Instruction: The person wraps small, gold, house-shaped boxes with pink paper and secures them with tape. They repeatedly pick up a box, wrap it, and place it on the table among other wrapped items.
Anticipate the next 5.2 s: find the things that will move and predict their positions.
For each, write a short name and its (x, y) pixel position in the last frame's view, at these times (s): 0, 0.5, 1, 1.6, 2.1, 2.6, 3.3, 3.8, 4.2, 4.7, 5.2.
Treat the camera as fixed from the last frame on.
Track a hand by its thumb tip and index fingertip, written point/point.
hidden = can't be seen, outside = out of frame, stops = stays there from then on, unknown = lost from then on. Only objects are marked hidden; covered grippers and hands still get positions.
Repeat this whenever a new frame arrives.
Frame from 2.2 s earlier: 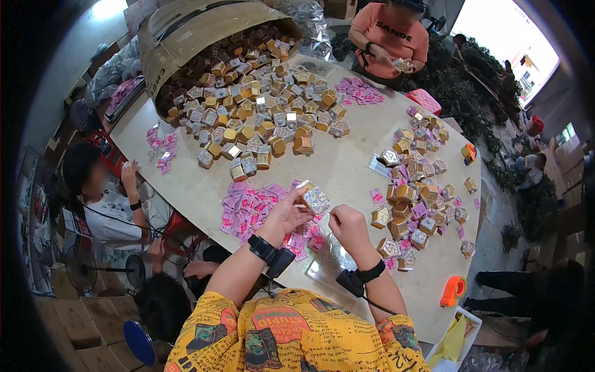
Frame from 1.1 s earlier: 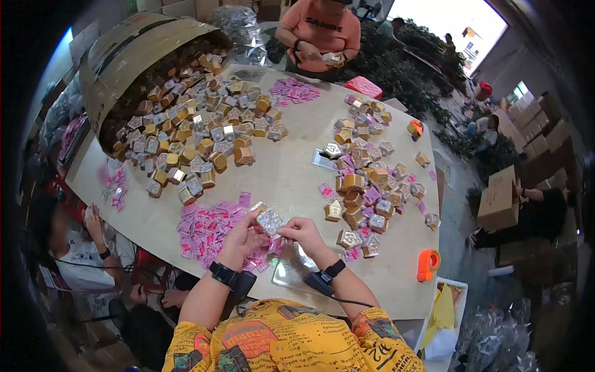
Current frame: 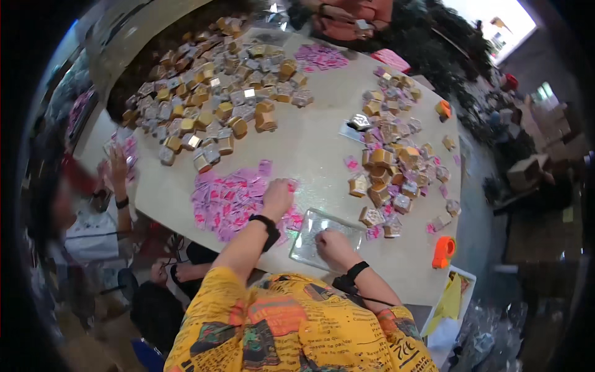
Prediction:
small pink paper tag: (292, 186) (275, 189) (284, 200) (297, 195) (303, 203) (309, 201) (312, 227) (312, 220) stops
left hand: (289, 191)/(287, 186) (281, 191)/(277, 181) (285, 197)/(283, 191) (295, 200)/(295, 200) (300, 208)/(294, 190) (310, 213)/(308, 211) (309, 217)/(305, 216) (307, 215)/(303, 209) (303, 207)/(304, 203) (303, 208)/(299, 206) (305, 209)/(308, 202)
right hand: (322, 243)/(321, 243) (319, 247)/(318, 247) (317, 246)/(317, 246) (321, 224)/(321, 227) (320, 212)/(324, 212) (324, 208)/(325, 208) (317, 215)/(317, 215) (314, 208)/(313, 210) stops

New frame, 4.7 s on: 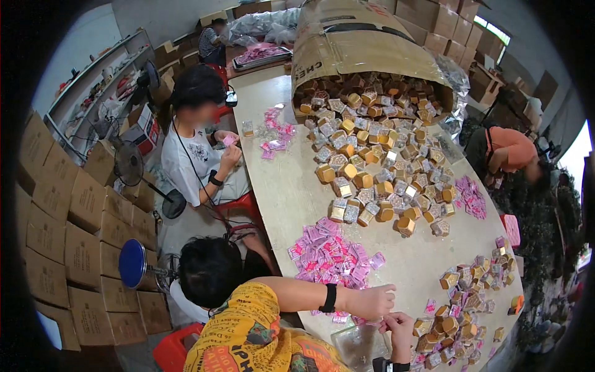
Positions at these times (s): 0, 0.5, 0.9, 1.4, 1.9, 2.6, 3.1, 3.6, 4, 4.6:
gold house-shaped box: (337, 210) (337, 210) (337, 210) (337, 210) (339, 204) (377, 276) (383, 299) stops
small pink paper tag: (375, 323) (378, 325) (377, 322) (365, 313) (366, 311) (372, 315) stops
left hand: (380, 316)/(379, 312) (382, 319)/(388, 316) (380, 314)/(380, 311) (371, 306)/(366, 306) (341, 212)/(336, 200) (366, 280)/(383, 262) (366, 294)/(388, 285) (369, 295)/(392, 288) stops
right hand: (387, 317)/(385, 318) (385, 318)/(383, 320) (386, 318)/(383, 319) (375, 313)/(376, 308) (385, 311)/(386, 310) (398, 305)/(400, 303) (389, 315)/(393, 317) stops

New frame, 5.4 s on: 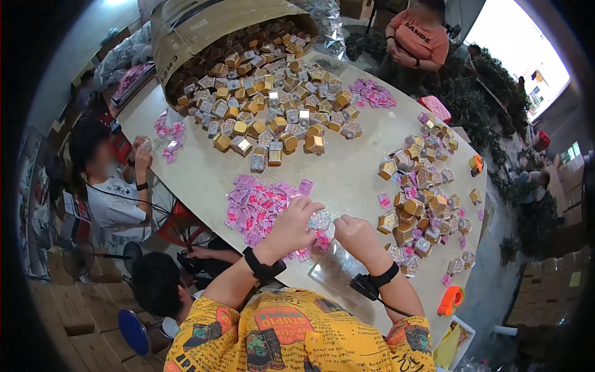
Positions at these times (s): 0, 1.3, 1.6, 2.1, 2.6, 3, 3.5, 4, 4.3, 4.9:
gold house-shaped box: (319, 220) (320, 230) (324, 230) (324, 233) (325, 235) (323, 237) (319, 237) (322, 237) stops
small pink paper tag: (322, 239) (322, 245) (324, 245) (324, 247) (325, 246) (323, 247) (324, 247) (324, 247) (331, 251) (345, 257)
left hand: (310, 227)/(321, 209) (315, 235)/(324, 219) (315, 237)/(326, 220) (318, 241)/(326, 222) (316, 242)/(327, 224) (318, 243)/(326, 226) (319, 248)/(323, 227) (318, 243)/(326, 226) (322, 247)/(327, 227) (320, 252)/(325, 231)
right hand: (339, 229)/(342, 231) (336, 235)/(336, 234) (338, 233)/(337, 234) (339, 235)/(338, 235) (337, 236)/(336, 236) (337, 240)/(338, 242) (336, 240)/(336, 242) (338, 238)/(338, 240) (338, 240)/(337, 241) (339, 243)/(343, 246)

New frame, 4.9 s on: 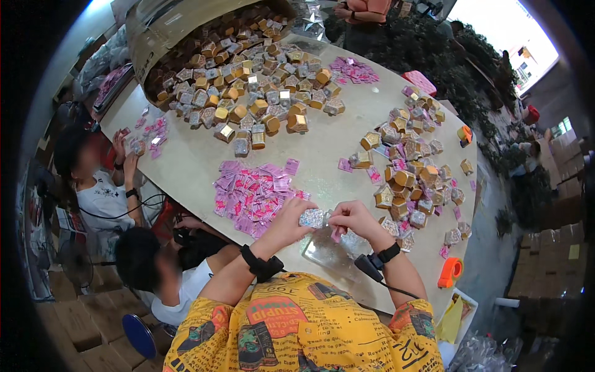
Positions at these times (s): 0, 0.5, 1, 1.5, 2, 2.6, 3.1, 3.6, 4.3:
gold house-shaped box: (311, 219) (316, 223) (383, 187) hidden hidden hidden hidden hidden hidden
small pink paper tag: hidden hidden hidden (316, 221) (312, 219) (311, 227) (309, 226) (325, 233) (331, 235)
left hand: (312, 230)/(315, 208) (314, 234)/(319, 211) (311, 222)/(311, 199) (314, 217)/(314, 213) (308, 218)/(307, 215) (311, 226)/(314, 223) (311, 229)/(315, 225) (330, 233)/(335, 229) (328, 231)/(330, 225)
right hand: (330, 219)/(334, 222) (329, 226)/(332, 227) (389, 190)/(389, 189) (334, 253)/(335, 248) (336, 253)/(336, 253) (341, 253)/(343, 249) (342, 251)/(342, 249) (353, 236)/(351, 235) (339, 226)/(336, 224)

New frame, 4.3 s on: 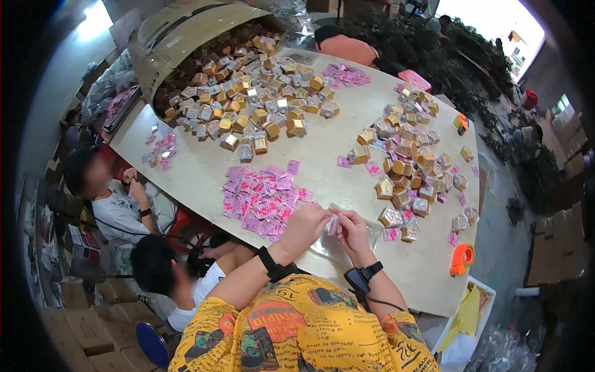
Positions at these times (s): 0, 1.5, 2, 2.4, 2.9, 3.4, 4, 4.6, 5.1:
gold house-shaped box: (245, 151) (245, 151) (251, 139) (283, 158) (291, 166) (292, 166) (305, 180) (386, 178) (366, 205)
small pink paper tag: (333, 224) (316, 206) (313, 210) (303, 200) (302, 201) (304, 202) (308, 207) hidden hidden
left hand: (328, 220)/(330, 214) (312, 198)/(311, 199) (256, 152)/(245, 144) (276, 155)/(284, 153) (280, 160)/(289, 158) (285, 161)/(290, 158) (295, 170)/(299, 169) (310, 213)/(309, 203) (316, 214)/(310, 204)
right hand: (340, 216)/(337, 215) (320, 199)/(318, 199) (327, 196)/(328, 195) (310, 171)/(312, 171) (309, 173)/(310, 170) (311, 173)/(312, 172) (317, 183)/(320, 184) (386, 178)/(388, 174) (343, 246)/(342, 245)

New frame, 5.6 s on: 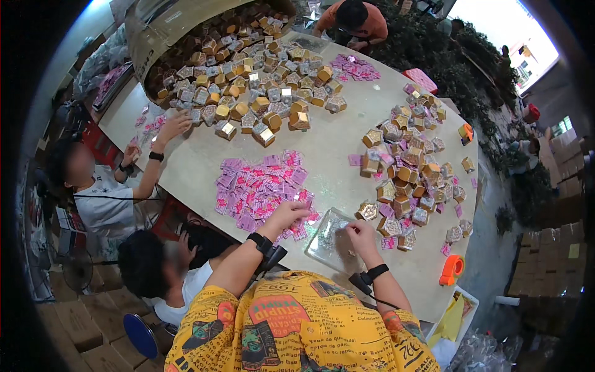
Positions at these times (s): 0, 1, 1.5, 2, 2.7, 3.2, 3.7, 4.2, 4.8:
small pink paper tag: (310, 213) (322, 211) (321, 214) (319, 216) (309, 217) (304, 224) (302, 225) (304, 225) (299, 225)
left hand: (309, 214)/(308, 212) (314, 212)/(319, 222) (316, 210)/(320, 220) (325, 220)/(320, 213) (305, 220)/(303, 213) (295, 229)/(294, 224) (295, 233)/(294, 230) (305, 229)/(300, 225) (295, 219)/(294, 217)
right hand: (347, 228)/(348, 229) (329, 210)/(326, 211) (331, 209)/(330, 209) (332, 211)/(332, 216) (320, 218)/(318, 217) (314, 218)/(313, 217) (312, 219)/(313, 220) (306, 218)/(306, 221) (304, 212)/(300, 217)

